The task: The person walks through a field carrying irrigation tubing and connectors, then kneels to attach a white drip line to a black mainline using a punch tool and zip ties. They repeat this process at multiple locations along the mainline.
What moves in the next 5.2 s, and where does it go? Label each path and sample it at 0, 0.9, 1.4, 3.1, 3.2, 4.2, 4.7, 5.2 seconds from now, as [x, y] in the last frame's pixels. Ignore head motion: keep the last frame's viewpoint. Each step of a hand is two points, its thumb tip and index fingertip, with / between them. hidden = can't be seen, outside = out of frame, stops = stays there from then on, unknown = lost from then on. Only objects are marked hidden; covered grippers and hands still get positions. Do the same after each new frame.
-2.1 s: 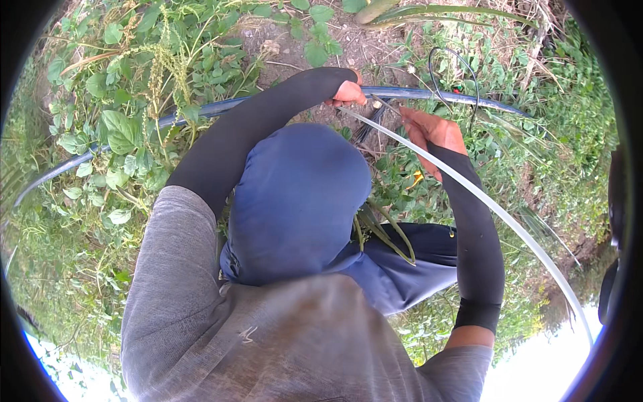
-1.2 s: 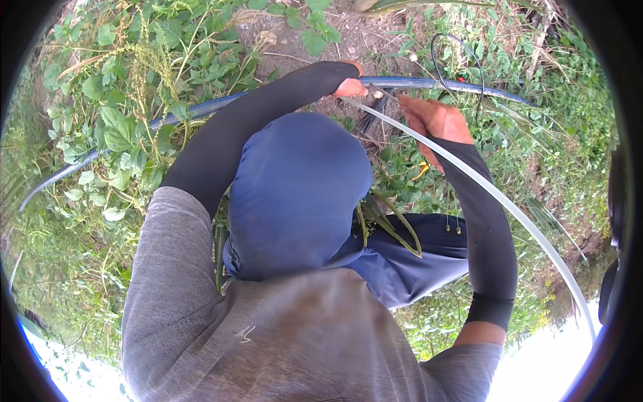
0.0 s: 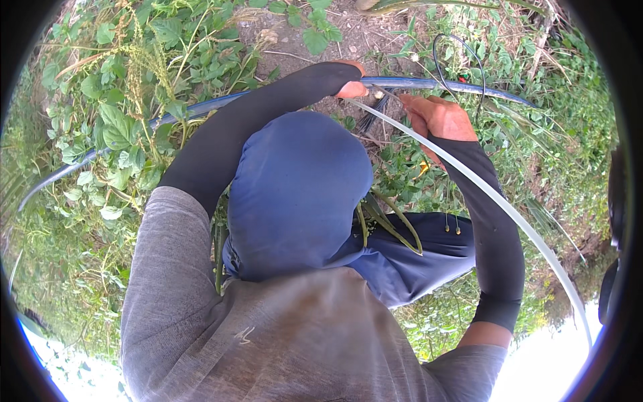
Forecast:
red-handled punch tool: [396, 96] [389, 89] [379, 84] [359, 67] [358, 67] [393, 74] [391, 77] [370, 68]
right hand: [418, 117]/[407, 99] [415, 107]/[410, 95] [415, 104]/[404, 90] [393, 91]/[389, 88] [392, 88]/[388, 89] [413, 95]/[408, 92] [412, 104]/[403, 90] [399, 99]/[389, 88]

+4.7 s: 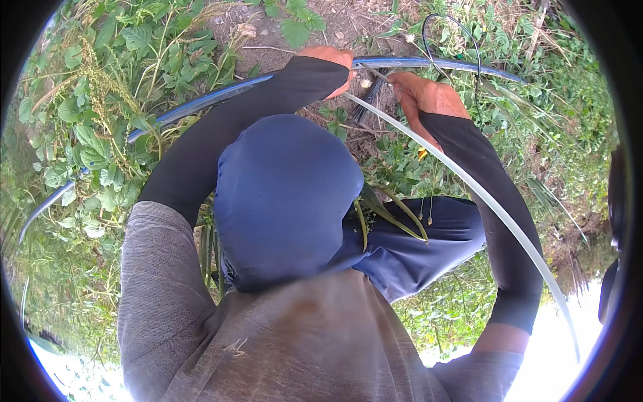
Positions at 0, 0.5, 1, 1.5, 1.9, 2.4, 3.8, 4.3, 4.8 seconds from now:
black mainline hose with blue stripe: [360, 62] [358, 62] [362, 64] [356, 62] [360, 57] [338, 57] [541, 230] stops
red-handled punch tool: [385, 78] [362, 70] [366, 72] [430, 71] [444, 165] [423, 177] [415, 183] stops
thin black tube: [459, 22] [459, 22] [459, 22] [459, 22] [459, 22] [459, 22] [469, 78] [437, 70] [478, 75]
left hand: [351, 73]/[339, 67] [350, 74]/[340, 68] [346, 76]/[339, 66] [348, 71]/[338, 62] [348, 69]/[350, 48] [294, 58]/[289, 34] [483, 230]/[472, 210] [477, 115]/[468, 117] [496, 143]/[491, 131]
right hand: [408, 93]/[397, 77] [393, 88]/[382, 76] [380, 79]/[373, 76] [453, 95]/[444, 76] [439, 170]/[441, 161] [402, 155]/[401, 149] [484, 129]/[485, 127] [433, 156]/[450, 144] [411, 155]/[425, 149]

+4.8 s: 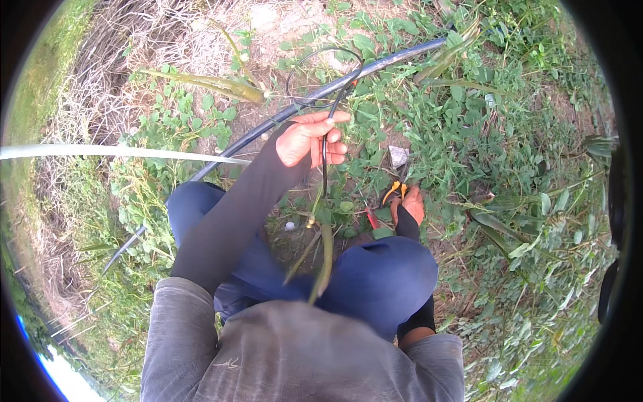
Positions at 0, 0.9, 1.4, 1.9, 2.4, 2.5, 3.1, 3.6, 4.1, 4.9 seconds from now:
yellow-handled pliers: [399, 187] [386, 153] [415, 176] [429, 117] [422, 146] [398, 152] [422, 95] [366, 140] [367, 135] [361, 131]
thin black tube: [352, 78] [334, 40] [356, 62] [381, 76] [337, 62] [339, 101] [388, 63] [397, 69] [392, 73] [383, 68]
left hand: [328, 116]/[344, 111] [324, 24]/[339, 18] [375, 86]/[385, 88] [398, 130]/[396, 104] [361, 79]/[371, 67] [356, 67]/[367, 57] [354, 108]/[367, 120] [327, 99]/[339, 103] [332, 109]/[334, 105] [344, 109]/[347, 110]
right hand: [396, 197]/[411, 185] [408, 157]/[392, 162] [415, 201]/[414, 187] [429, 140]/[416, 110] [399, 145]/[402, 142] [376, 156]/[384, 153] [391, 87]/[401, 89] [359, 149]/[358, 113] [364, 144]/[365, 115] [361, 138]/[365, 106]

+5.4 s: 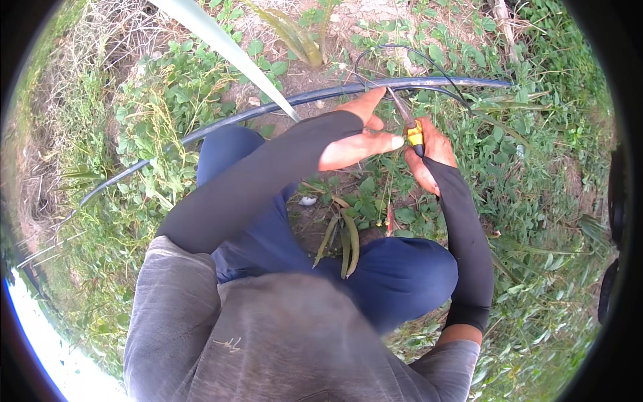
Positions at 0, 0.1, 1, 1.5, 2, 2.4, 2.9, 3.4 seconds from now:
black mainline hose with blue stripe: [291, 102] [291, 102] [311, 103] [311, 101] [322, 100] stops
yellow-handled pliers: [413, 131] [409, 128] [353, 120] [350, 119] [353, 122] [349, 126] stops
thin black tube: [444, 73] [445, 72] [409, 58] [403, 60] [405, 59] [407, 62] [406, 59] [411, 61]
left hand: [392, 131]/[388, 119] [319, 138]/[334, 135] [313, 106]/[315, 109] [314, 104]/[312, 110] [333, 106]/[316, 115] [330, 110]/[311, 114] stops
right hand: [410, 148]/[414, 130] [406, 143]/[411, 127] [350, 131]/[359, 119] [349, 130]/[359, 122] [357, 132]/[362, 119] [356, 135]/[359, 120] [353, 138]/[357, 123] [353, 128]/[357, 121]

